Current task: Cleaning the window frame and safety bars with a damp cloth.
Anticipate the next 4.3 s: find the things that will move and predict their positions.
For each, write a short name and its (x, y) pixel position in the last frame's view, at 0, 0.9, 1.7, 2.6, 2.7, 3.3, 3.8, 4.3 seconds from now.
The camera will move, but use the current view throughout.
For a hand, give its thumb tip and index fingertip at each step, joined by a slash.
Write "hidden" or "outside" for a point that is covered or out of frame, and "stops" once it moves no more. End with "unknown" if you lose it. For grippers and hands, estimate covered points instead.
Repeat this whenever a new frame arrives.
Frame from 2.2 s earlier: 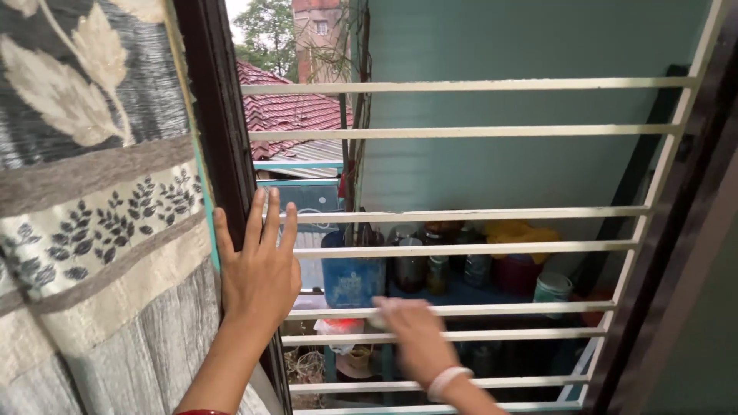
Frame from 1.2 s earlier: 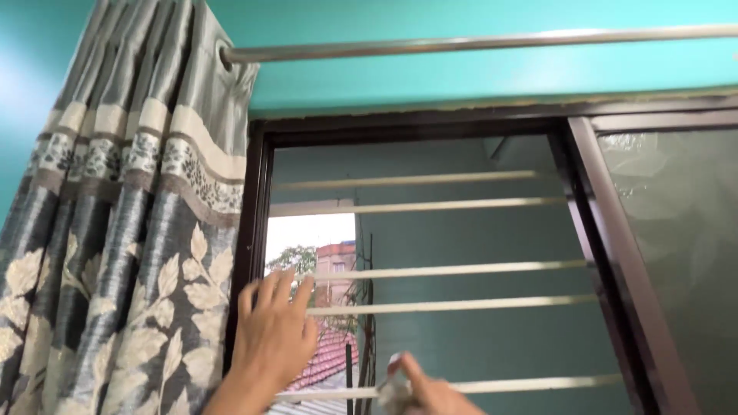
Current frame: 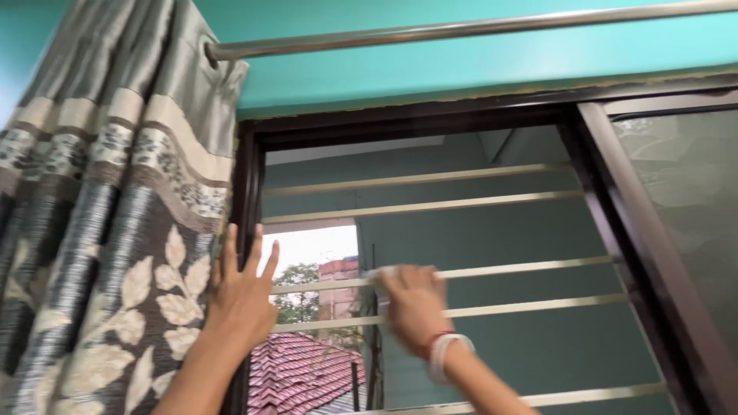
pale grey-green cleaning cloth: (390, 277) hidden (528, 261) (482, 295) (521, 289) (451, 292) (604, 292) (450, 296)
left hand: (256, 301)/(276, 238) (274, 290)/(280, 250) (389, 298)/(385, 259) (405, 291)/(415, 263) (404, 289)/(415, 259) (421, 284)/(418, 256) (415, 289)/(417, 250) (361, 300)/(361, 260)
right hand: (396, 305)/(378, 274) (276, 338)/(260, 297) (492, 285)/(509, 254) (483, 328)/(476, 290) (511, 333)/(505, 281) (428, 353)/(435, 293) (566, 316)/(592, 270) (437, 349)/(434, 289)

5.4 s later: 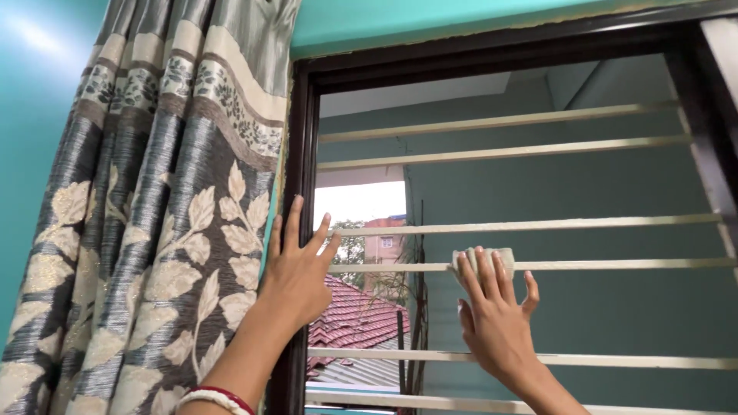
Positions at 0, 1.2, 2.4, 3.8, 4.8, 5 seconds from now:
pale grey-green cleaning cloth: (483, 263) (548, 218) (526, 142) (388, 172) (620, 135) (542, 152)
left hand: (312, 283)/(337, 229) (321, 282)/(350, 218) (307, 194)/(329, 143) (337, 178)/(337, 167) (420, 196)/(419, 150) (436, 195)/(416, 152)
right hand: (466, 305)/(463, 256) (524, 239)/(521, 209) (532, 152)/(532, 128) (374, 214)/(370, 165) (583, 192)/(610, 129) (515, 200)/(531, 139)

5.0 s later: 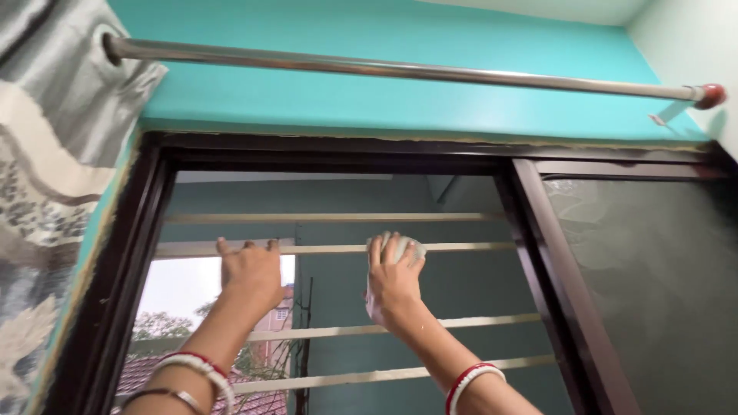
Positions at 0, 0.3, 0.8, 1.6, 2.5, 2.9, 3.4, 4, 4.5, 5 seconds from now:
pale grey-green cleaning cloth: (398, 248) (444, 240) (442, 206) (466, 198) (271, 209) (331, 211) (369, 216) (178, 207) (331, 209) (393, 248)
left hand: (287, 291)/(270, 238) (266, 272)/(263, 257) (272, 269)/(267, 261) (268, 264)/(260, 251) (137, 278)/(157, 235) (128, 289)/(138, 240) (118, 272)/(134, 263) (99, 256)/(119, 242) (120, 282)/(140, 256) (105, 343)/(154, 261)
right hand: (374, 296)/(387, 233) (436, 266)/(432, 239) (420, 225)/(427, 197) (457, 217)/(455, 210) (247, 231)/(242, 198) (314, 231)/(306, 202) (346, 230)/(349, 220) (133, 263)/(136, 228) (315, 231)/(300, 218) (363, 261)/(365, 241)

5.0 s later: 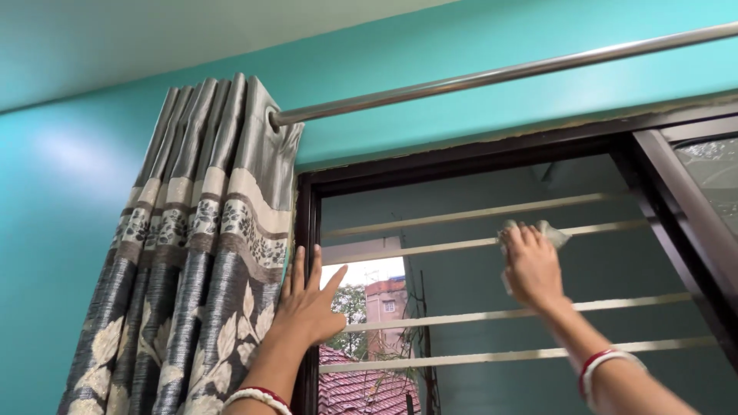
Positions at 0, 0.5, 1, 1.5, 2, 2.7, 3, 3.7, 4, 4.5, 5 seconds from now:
pale grey-green cleaning cloth: (536, 235) (339, 252) (445, 245) (597, 246) (430, 323) (447, 321) (634, 320) (586, 348) (363, 362) (414, 363) (705, 369)
left hand: (329, 324)/(344, 263) (326, 323)/(341, 255) (322, 331)/(339, 265) (334, 379)/(345, 310) (340, 375)/(342, 308) (365, 363)/(336, 303) (364, 372)/(339, 302) (368, 369)/(345, 312) (362, 362)/(343, 309) (348, 377)/(342, 319) outside
right hand: (506, 250)/(505, 231) (315, 301)/(309, 263) (417, 285)/(409, 240) (597, 276)/(592, 246) (398, 366)/(399, 319) (407, 356)/(413, 316) (593, 335)/(608, 303) (556, 392)/(565, 340) outside/(345, 365) outside/(396, 355) outside/(688, 349)

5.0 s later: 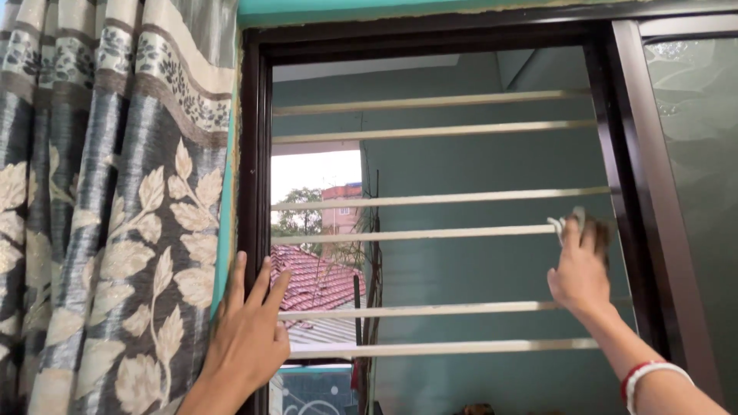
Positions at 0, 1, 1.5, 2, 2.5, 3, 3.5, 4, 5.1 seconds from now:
pale grey-green cleaning cloth: (577, 228) (457, 296) (309, 304) (452, 299) (396, 307) (607, 295) (498, 332) (296, 342) (320, 356)
left hand: (274, 328)/(285, 264) (290, 310)/(283, 293) (297, 303)/(282, 297) (309, 310)/(288, 267) (295, 310)/(262, 271) (299, 314)/(268, 271) (299, 314)/(272, 280) (277, 325)/(272, 282) (272, 332)/(267, 295)
right hand: (552, 269)/(569, 214) (442, 334)/(447, 289) (280, 358)/(280, 308) (432, 324)/(445, 289) (368, 343)/(385, 295) (580, 309)/(615, 281) (474, 378)/(488, 324) outside/(285, 351) (328, 408)/(316, 346)

